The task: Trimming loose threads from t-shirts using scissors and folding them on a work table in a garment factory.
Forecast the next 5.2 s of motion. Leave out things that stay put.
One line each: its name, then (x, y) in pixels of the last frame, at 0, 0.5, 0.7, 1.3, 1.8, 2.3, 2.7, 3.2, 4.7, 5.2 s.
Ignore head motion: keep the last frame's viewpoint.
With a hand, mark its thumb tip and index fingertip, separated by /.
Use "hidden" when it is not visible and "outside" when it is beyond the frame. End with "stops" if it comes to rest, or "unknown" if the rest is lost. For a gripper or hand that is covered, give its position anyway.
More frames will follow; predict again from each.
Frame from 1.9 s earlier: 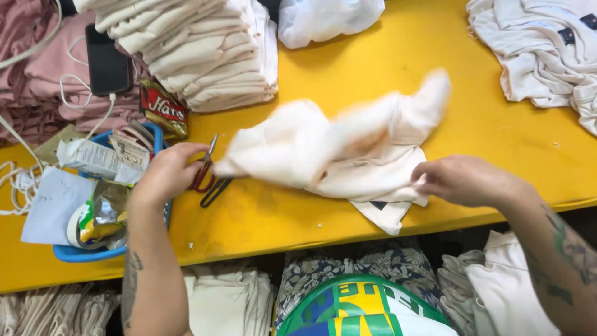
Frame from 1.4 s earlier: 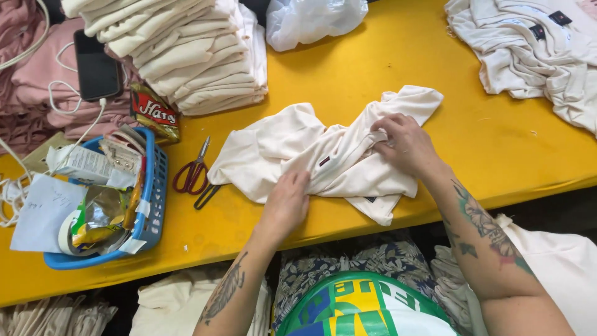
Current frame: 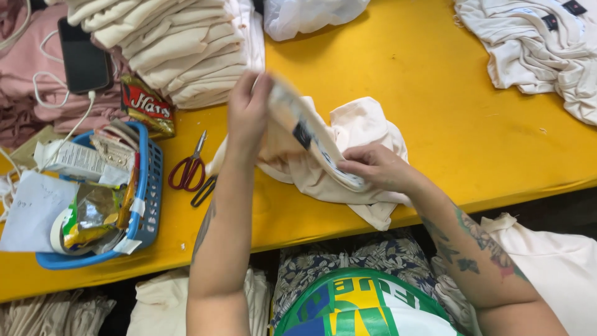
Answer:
cream FUBU t-shirt: (322, 154) (326, 148) (323, 145) (317, 146) stops
black thread snips: (204, 190) (204, 190) (204, 190) (210, 179) (245, 150) (277, 145) (282, 146) (283, 144) (255, 153) (269, 151)
left hand: (268, 79)/(277, 81) (300, 148)/(300, 142) (311, 158)/(309, 155) (214, 191)/(206, 179) (246, 159)/(252, 150) (281, 155)/(277, 144) (283, 153)/(281, 143) (283, 154)/(280, 143) (275, 152)/(276, 149) (278, 145)/(282, 142)
right hand: (341, 166)/(336, 171) (317, 156)/(311, 153) (315, 156)/(310, 154) (280, 129)/(275, 127) (284, 133)/(281, 132) stops

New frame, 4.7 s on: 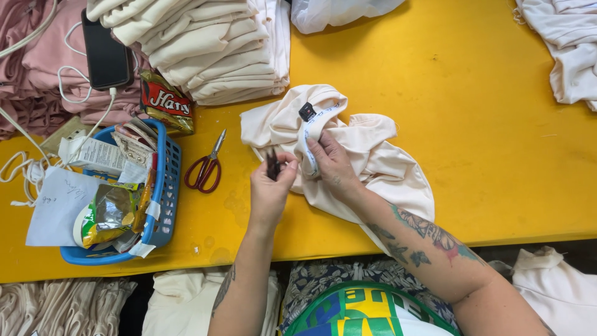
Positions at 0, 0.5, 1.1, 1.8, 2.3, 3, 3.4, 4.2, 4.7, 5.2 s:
cream FUBU t-shirt: (338, 157) (338, 155) (338, 157) (338, 156) (339, 156) (339, 157) (339, 155) (338, 155) (338, 156) (343, 170)
black thread snips: (272, 166) (288, 168) (295, 161) (304, 158) (305, 158) (308, 162) (300, 155) (273, 160) (284, 172) (289, 112)
left hand: (294, 163)/(295, 159) (298, 158)/(302, 154) (304, 166)/(294, 147) (305, 166)/(303, 152) (306, 167)/(303, 152) (307, 167)/(306, 156) (299, 160)/(299, 152) (292, 159)/(294, 158) (298, 159)/(299, 158) (300, 124)/(292, 97)
right hand: (308, 135)/(303, 137) (309, 138)/(304, 139) (311, 132)/(304, 132) (311, 135)/(304, 130) (310, 136)/(304, 136) (312, 133)/(306, 134) (310, 136)/(303, 135) (316, 130)/(309, 132) (311, 132)/(308, 142) (316, 211)/(317, 208)

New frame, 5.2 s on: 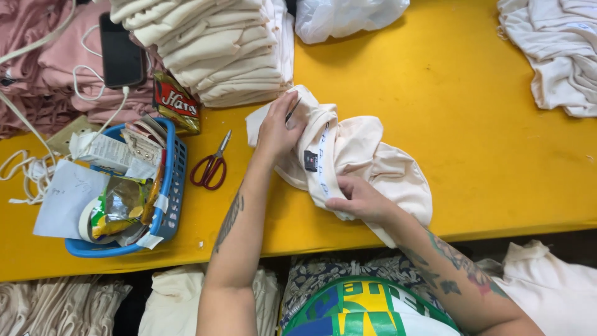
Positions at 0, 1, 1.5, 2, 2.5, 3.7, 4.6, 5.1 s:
cream FUBU t-shirt: (343, 163) (372, 117) (355, 133) (363, 130) (365, 126) (357, 120) (364, 145) (397, 142)
black thread snips: (292, 111) hidden hidden hidden (229, 145) stops
left hand: (303, 122)/(296, 96) (229, 3)/outside (260, 132)/(246, 132) (215, 96)/(220, 95) (271, 129)/(260, 114) (206, 137)/(217, 125) (247, 190)/(251, 176) (205, 102)/(205, 91)
right hand: (319, 199)/(319, 198) (539, 24)/outside (399, 148)/(433, 129) (516, 21)/outside (459, 161)/(459, 152) (508, 90)/(497, 97) (486, 189)/(489, 176) unknown

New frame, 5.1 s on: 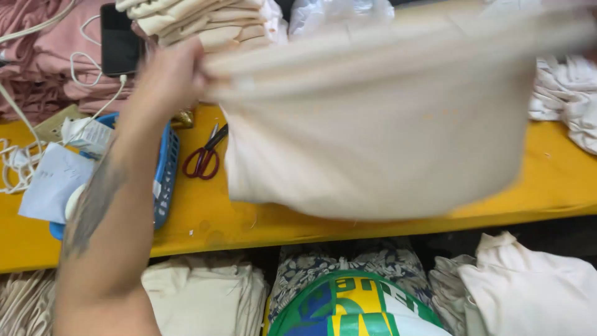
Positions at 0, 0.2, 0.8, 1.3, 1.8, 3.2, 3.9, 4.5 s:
cream FUBU t-shirt: (373, 121) (370, 21) (361, 149) (352, 171) (359, 175) (326, 171) (353, 167) (351, 169)
left hand: (200, 74)/(201, 65) outside (245, 238)/(251, 222) (239, 203)/(230, 208) (386, 116)/(385, 102) (312, 163)/(313, 148) (212, 132)/(211, 135) (229, 150)/(227, 147)

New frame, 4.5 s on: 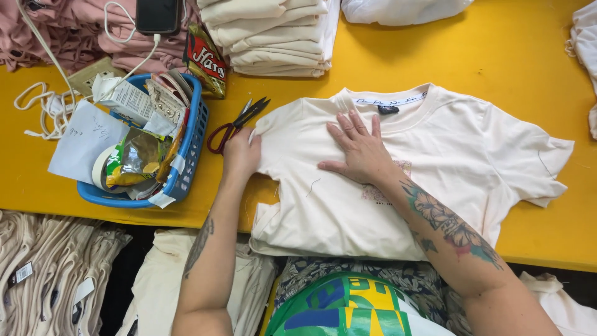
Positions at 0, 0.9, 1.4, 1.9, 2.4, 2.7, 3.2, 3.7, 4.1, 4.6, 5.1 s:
cream FUBU t-shirt: (387, 177) (414, 183) (417, 184) (414, 189) (413, 183) (413, 182) (385, 185) (368, 190) (362, 191) (359, 190) (384, 203)
left hand: (257, 136)/(255, 132) (388, 135)/(396, 121) (399, 246)/(382, 238) (387, 248)/(370, 247) (332, 176)/(329, 163) (305, 161)/(319, 145) (233, 149)/(225, 137) (381, 205)/(386, 174) (390, 187)/(394, 177) (361, 156)/(364, 149) (391, 188)/(400, 173)
right hand: (316, 165)/(328, 126) (442, 207)/(449, 185) (441, 218)/(442, 210) (448, 225)/(448, 221) (433, 177)/(426, 180) (451, 167)/(437, 164) (543, 161)/(574, 169) (421, 227)/(434, 204) (479, 191)/(474, 186) (468, 189)/(459, 185) outside

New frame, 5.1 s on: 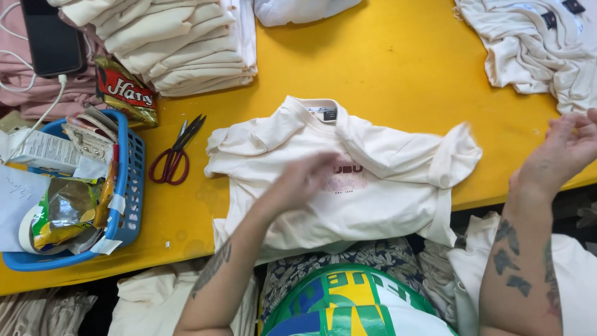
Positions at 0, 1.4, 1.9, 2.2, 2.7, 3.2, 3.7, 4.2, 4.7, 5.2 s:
cream FUBU t-shirt: (331, 187) (327, 182) (320, 189) (321, 190) (322, 189) (319, 191) stops
left hand: (333, 171)/(340, 156) (289, 138)/(297, 119) (346, 179)/(347, 173) (344, 180)/(344, 172) (345, 178)/(344, 178) (277, 175)/(279, 170) (296, 175)/(298, 173) (297, 175)/(297, 175) (297, 176)/(299, 174) (274, 181)/(274, 179)
right hand: (573, 117)/(589, 110) (391, 140)/(396, 104) (362, 146)/(365, 121) (362, 155)/(363, 127) (351, 154)/(349, 137) (309, 173)/(301, 167) (306, 168)/(299, 162) stops

